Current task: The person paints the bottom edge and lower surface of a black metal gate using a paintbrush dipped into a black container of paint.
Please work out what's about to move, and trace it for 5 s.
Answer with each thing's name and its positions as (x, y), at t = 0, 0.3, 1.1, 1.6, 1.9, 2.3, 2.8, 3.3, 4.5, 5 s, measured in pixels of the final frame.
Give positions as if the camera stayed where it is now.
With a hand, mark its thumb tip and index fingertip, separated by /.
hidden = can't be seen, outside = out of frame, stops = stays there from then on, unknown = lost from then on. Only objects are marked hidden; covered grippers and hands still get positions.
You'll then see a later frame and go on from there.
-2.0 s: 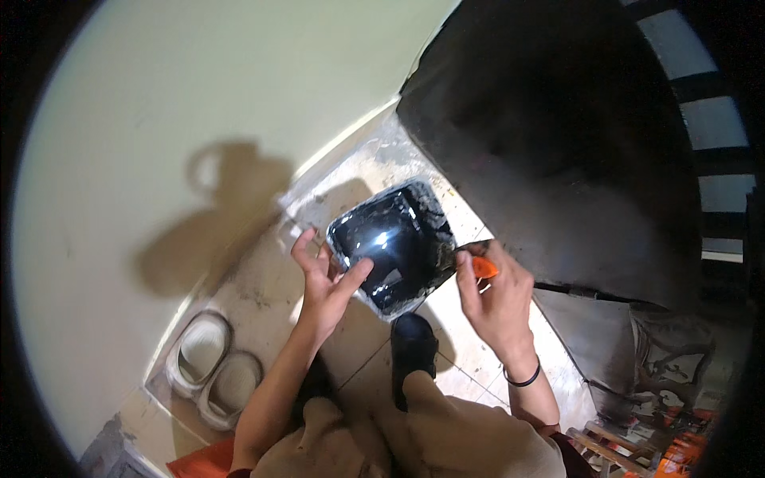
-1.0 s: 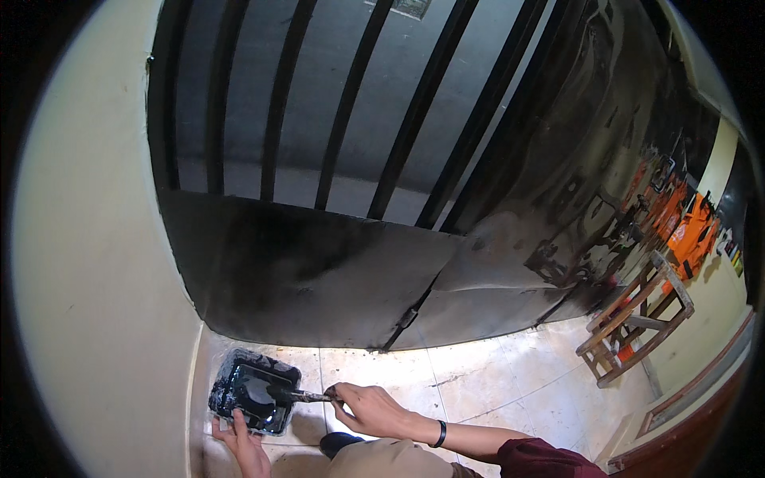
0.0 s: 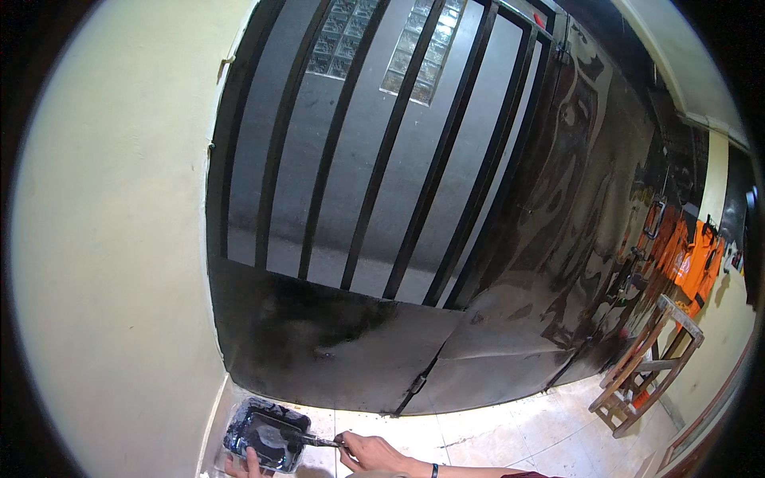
square plastic container of black paint: (267, 435) (266, 439) (255, 447) (254, 452) (253, 449) (248, 458) stops
paintbrush with orange handle: (320, 442) (320, 441) (301, 454) (294, 444) (287, 453) (281, 412) (266, 396) (267, 395) (291, 404) (305, 407)
left hand: (254, 448)/(229, 449) (248, 452)/(228, 450) (245, 463)/(227, 467) (245, 468)/(228, 473) (244, 465)/(226, 470) (238, 473)/outside stops
right hand: (344, 451)/(348, 442) (341, 450)/(345, 442) (321, 456)/(322, 460) (306, 444)/(309, 456) (298, 454)/(305, 455) (293, 416)/(289, 423) (273, 398)/(269, 399) (273, 397)/(270, 400) (296, 407)/(292, 408) (310, 408)/(307, 411)

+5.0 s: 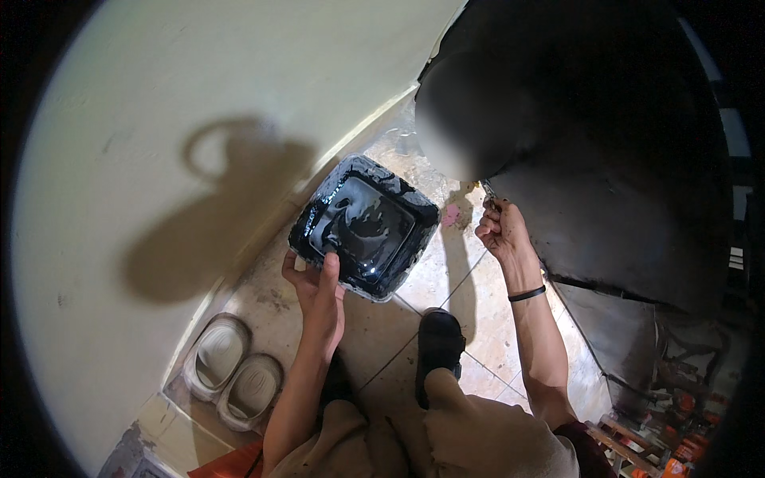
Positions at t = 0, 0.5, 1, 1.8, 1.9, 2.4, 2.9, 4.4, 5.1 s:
square plastic container of black paint: (363, 227) (363, 228) (366, 225) (363, 225) (359, 226) (362, 227) (357, 227) (347, 230) (336, 230)
paintbrush with orange handle: (490, 195) (482, 188) (482, 180) (483, 176) (482, 173) (459, 173) (456, 151) (451, 144) (456, 181)
left hand: (327, 252)/(298, 242) (324, 255)/(296, 243) (326, 254)/(299, 240) (323, 254)/(301, 241) (319, 255)/(297, 242) (321, 256)/(299, 243) (316, 255)/(295, 245) (304, 260)/(292, 248) (290, 263)/(280, 245)
right hand: (494, 200)/(491, 203) (483, 188)/(479, 192) (483, 183)/(477, 186) (485, 176)/(475, 180) (486, 176)/(475, 181) (460, 176)/(452, 179) (457, 155)/(447, 157) (451, 150)/(438, 156) (458, 181)/(442, 186)

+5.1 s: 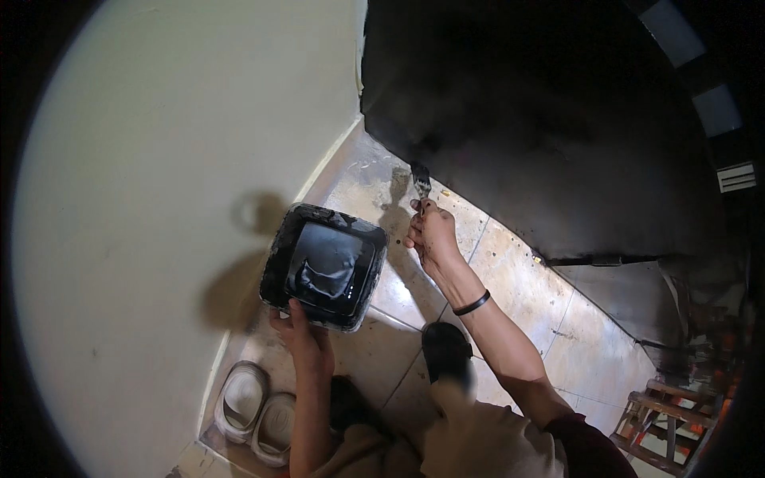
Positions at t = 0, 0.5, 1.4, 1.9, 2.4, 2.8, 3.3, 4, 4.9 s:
square plastic container of black paint: (323, 266) (330, 266) (323, 268) (329, 260) (372, 268) (369, 276) (356, 274) (363, 265) (345, 257)
paintbrush with orange handle: (423, 196) (428, 180) (468, 160) (450, 201) (462, 295) (434, 284) (442, 287) (440, 328) (426, 297)
left hand: (286, 302)/(278, 288) (300, 300)/(286, 292) (291, 303)/(277, 296) (297, 293)/(282, 287) (344, 298)/(299, 279) (345, 308)/(289, 283) (333, 310)/(278, 286) (318, 302)/(292, 284) (313, 295)/(290, 287)
right hand: (424, 195)/(411, 204) (431, 182)/(418, 187) (470, 166)/(452, 175) (445, 211)/(429, 219) (479, 304)/(486, 297) (444, 289)/(461, 273) (450, 293)/(469, 284) (463, 353)/(479, 343) (445, 311)/(431, 328)

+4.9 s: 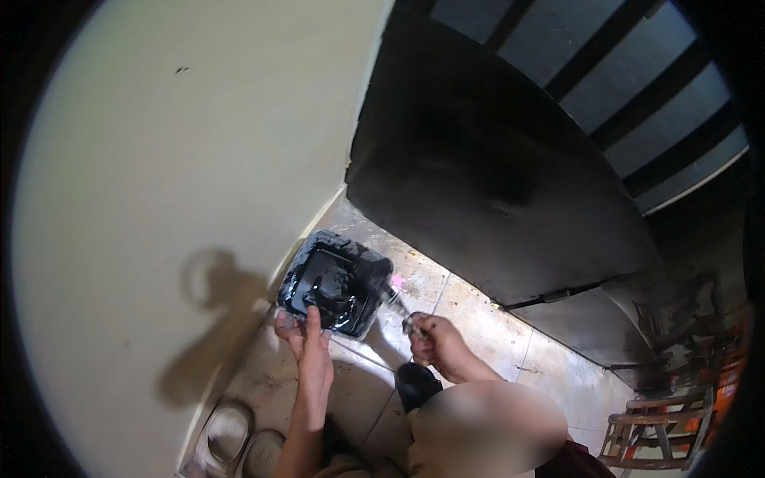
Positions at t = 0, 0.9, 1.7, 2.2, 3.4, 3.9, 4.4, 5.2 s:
square plastic container of black paint: (336, 284) (325, 310) (318, 310) (311, 314) (320, 323) stops
paintbrush with orange handle: (400, 308) (400, 174) (414, 170) (413, 172) (395, 210) (394, 141) (383, 166) (385, 142)
left hand: (310, 311)/(287, 308) (306, 336)/(278, 335) (296, 337)/(276, 335) (292, 340)/(270, 338) stops
right hand: (416, 319)/(406, 333) (392, 187)/(392, 198) (407, 183)/(406, 197) (421, 174)/(409, 184) (389, 220)/(388, 232) (391, 151)/(378, 165) (374, 181)/(374, 193) (376, 157)/(377, 172)

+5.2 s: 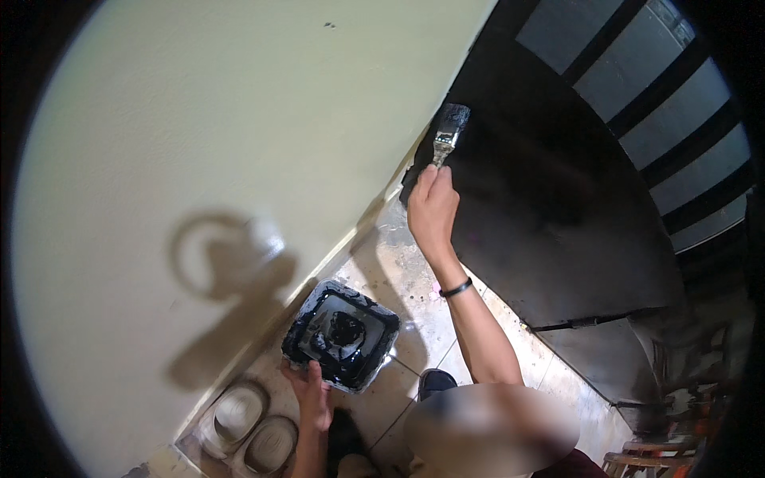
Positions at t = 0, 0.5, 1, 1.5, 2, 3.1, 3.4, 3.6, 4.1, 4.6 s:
paintbrush with orange handle: (442, 149) (455, 195) (482, 195) (437, 245) (431, 231) (439, 228) (422, 228) (428, 219) (420, 206) (438, 187)
right hand: (429, 167)/(428, 182) (451, 205)/(437, 216) (474, 211)/(461, 226) (437, 252)/(427, 261) (434, 235)/(428, 249) (440, 229)/(434, 240) (426, 230)/(420, 237) (427, 228)/(420, 235) (421, 206)/(414, 217) (439, 202)/(427, 212)

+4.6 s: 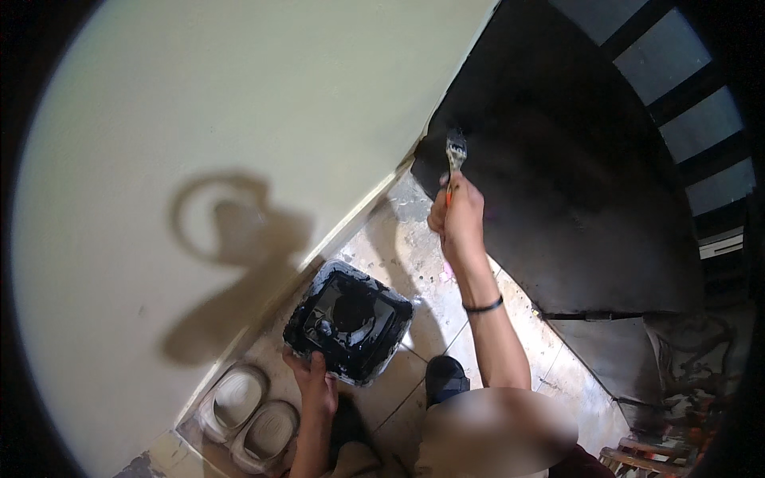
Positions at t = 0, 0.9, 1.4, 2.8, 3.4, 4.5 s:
square plastic container of black paint: (349, 321) (347, 321) (492, 439) hidden hidden hidden
paintbrush with orange handle: (454, 161) (440, 245) (660, 427) hidden hidden hidden
left hand: (316, 351)/(291, 337) (301, 345)/(289, 316) outside/(327, 450) unknown
right hand: (454, 178)/(441, 188) (442, 257)/(429, 263) (662, 447)/(640, 451) unknown

